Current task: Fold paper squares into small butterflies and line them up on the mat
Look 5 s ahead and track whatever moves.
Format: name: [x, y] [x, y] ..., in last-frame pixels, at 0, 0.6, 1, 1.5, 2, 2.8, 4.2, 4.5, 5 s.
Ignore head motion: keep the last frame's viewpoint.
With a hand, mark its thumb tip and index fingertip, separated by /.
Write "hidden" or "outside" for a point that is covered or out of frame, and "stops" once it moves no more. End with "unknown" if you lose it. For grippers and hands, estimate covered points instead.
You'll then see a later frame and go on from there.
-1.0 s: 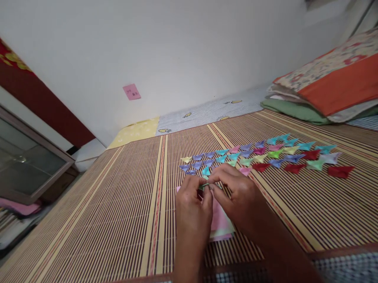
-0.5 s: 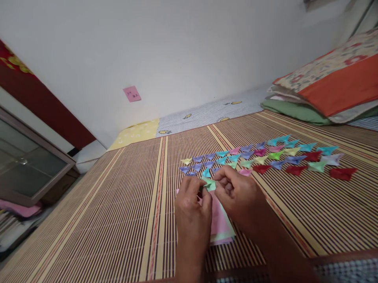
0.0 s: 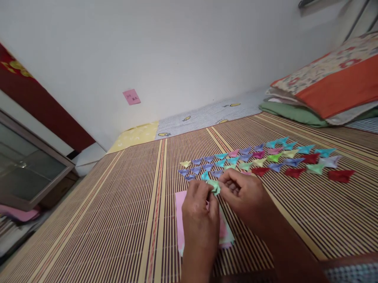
light green paper butterfly: [214, 187] [208, 186] [213, 187] [209, 187] [210, 184] [206, 187] [207, 194] [207, 193] [208, 185]
left hand: [207, 193]/[218, 193] [202, 190]/[209, 191] [206, 192]/[214, 191] [208, 190]/[213, 188] [208, 184]/[201, 174] [210, 186]/[207, 182] [207, 182]/[208, 195] [203, 179]/[207, 199] [202, 183]/[205, 194]
right hand: [220, 184]/[221, 191] [213, 184]/[215, 186] [220, 182]/[220, 189] [216, 184]/[216, 190] [217, 179]/[217, 186] [215, 186]/[210, 186] [211, 187]/[214, 201] [211, 188]/[213, 202] [217, 182]/[218, 193]

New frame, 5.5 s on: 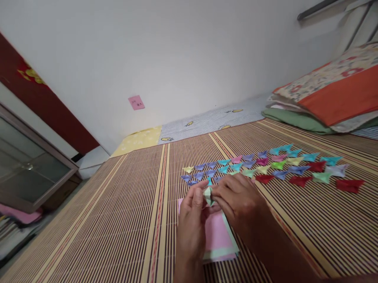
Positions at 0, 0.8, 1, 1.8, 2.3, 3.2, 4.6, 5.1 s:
light green paper butterfly: [208, 195] [213, 197] [214, 196] [214, 192] [326, 190] stops
pink paper square: [211, 230] [211, 230] [211, 230] [211, 230] [211, 230] [211, 230] [211, 230] [202, 224]
left hand: [199, 186]/[208, 183] [213, 190]/[214, 188] [211, 189]/[213, 186] [221, 189]/[212, 179] [206, 186]/[201, 181] [206, 187]/[203, 184] [184, 198]/[180, 199] [184, 197]/[180, 193]
right hand: [215, 190]/[217, 203] [214, 191]/[218, 204] [217, 194]/[215, 194] [227, 187]/[228, 191] [337, 185]/[343, 193] [323, 172]/[326, 166] [208, 196]/[209, 196] [208, 193]/[210, 195]

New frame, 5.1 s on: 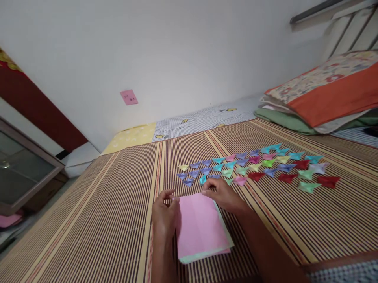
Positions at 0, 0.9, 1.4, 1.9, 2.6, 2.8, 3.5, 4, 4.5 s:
pink paper square: [199, 222] [205, 202] [213, 217] [205, 190] [207, 186] [206, 180] [202, 185] [204, 191] [213, 197]
left hand: [180, 196]/[176, 191] [192, 199]/[192, 197] [207, 210]/[203, 209] [196, 190]/[196, 198] [202, 193]/[202, 193] [191, 187]/[188, 179] [194, 189]/[199, 187] [203, 192]/[202, 200] [215, 194]/[211, 200]
right hand: [204, 191]/[205, 193] [210, 182]/[210, 182] [212, 184]/[210, 186] [208, 186]/[213, 193] [209, 190]/[208, 191] [209, 191]/[203, 187] [206, 192]/[204, 197] [210, 189]/[214, 189] [213, 180]/[218, 191]

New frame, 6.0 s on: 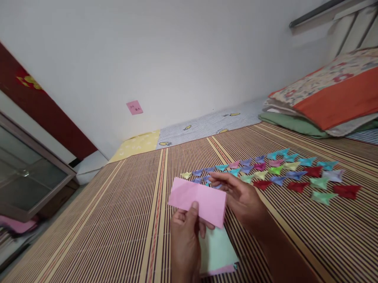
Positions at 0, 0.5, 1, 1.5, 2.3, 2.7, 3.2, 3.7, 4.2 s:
pink paper square: [198, 201] [190, 199] [184, 192] [184, 193] [182, 190] [201, 201] [191, 199] [199, 200] [201, 197]
left hand: [202, 200]/[202, 213] [188, 198]/[192, 211] [186, 199]/[188, 213] [191, 199]/[193, 210] [189, 197]/[189, 196] [197, 205]/[201, 197] [186, 200]/[170, 186] [202, 202]/[199, 196] [204, 201]/[204, 197]
right hand: [215, 190]/[209, 177] [211, 205]/[200, 206] [204, 203]/[202, 207] [205, 195]/[210, 206] [210, 195]/[213, 193] [216, 203]/[210, 203] [207, 206]/[204, 213] [215, 203]/[215, 209] [214, 195]/[210, 187]

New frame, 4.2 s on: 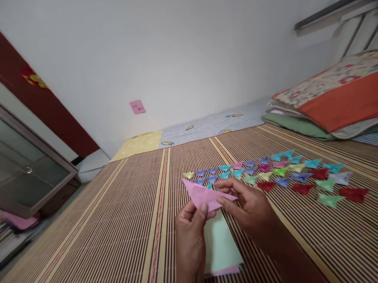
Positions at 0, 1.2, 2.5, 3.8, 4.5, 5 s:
pink paper square: [206, 197] [218, 215] [207, 208] [211, 207] [217, 204] [209, 203]
left hand: [209, 201]/[209, 196] [211, 208]/[215, 210] [202, 208]/[203, 197] [205, 205]/[200, 214] [216, 204]/[216, 205] [207, 200]/[204, 205]
right hand: [219, 195]/[214, 187] [217, 201]/[217, 207] [215, 191]/[213, 191] [213, 194]/[216, 198] [220, 185]/[222, 196] [227, 179]/[222, 180]

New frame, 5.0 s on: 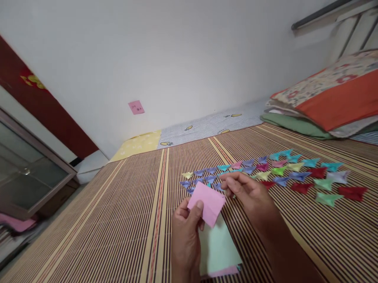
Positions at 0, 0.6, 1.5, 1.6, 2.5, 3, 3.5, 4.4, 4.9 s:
pink paper square: [207, 203] [210, 229] [196, 200] [188, 196] [192, 212] [195, 217] [199, 219] [205, 214] [205, 212]
left hand: [205, 200]/[203, 205] [207, 206]/[210, 211] [188, 199]/[190, 194] [185, 199]/[181, 187] [182, 198]/[190, 193] [177, 194]/[199, 200] [177, 196]/[203, 200] [202, 206]/[201, 196] [197, 202]/[200, 202]
right hand: [225, 178]/[220, 180] [213, 211]/[209, 215] [215, 191]/[207, 180] [206, 202]/[201, 183] [194, 221]/[188, 210] [204, 214]/[197, 208] [208, 213]/[200, 210] [202, 205]/[210, 217] [205, 200]/[208, 208]

